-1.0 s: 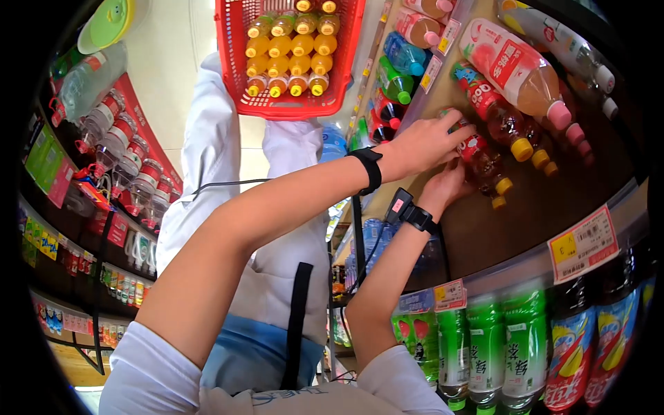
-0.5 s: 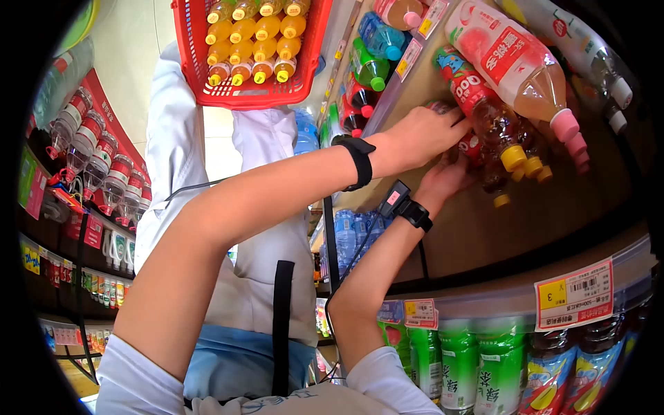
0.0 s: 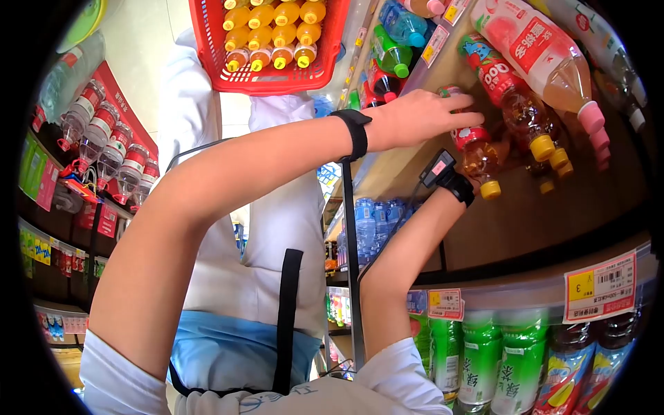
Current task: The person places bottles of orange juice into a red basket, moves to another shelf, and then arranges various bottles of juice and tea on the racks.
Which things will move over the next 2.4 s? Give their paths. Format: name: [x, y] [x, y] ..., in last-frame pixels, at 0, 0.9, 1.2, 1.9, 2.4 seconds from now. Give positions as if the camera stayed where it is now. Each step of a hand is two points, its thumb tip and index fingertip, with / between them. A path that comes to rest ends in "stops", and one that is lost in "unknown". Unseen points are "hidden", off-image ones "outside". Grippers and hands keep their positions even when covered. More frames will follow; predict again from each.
small Qoo juice bottle with red label and yellow cap: [472, 142] [503, 139] [517, 142] [514, 140] hidden
left hand: [444, 121]/[476, 114] [451, 124]/[481, 108] [460, 125]/[493, 109] [452, 114]/[478, 100] [256, 17]/[249, 18]
right hand: [513, 131]/[523, 121] [492, 111]/[492, 107] [501, 113]/[514, 112] [499, 116]/[502, 111] outside

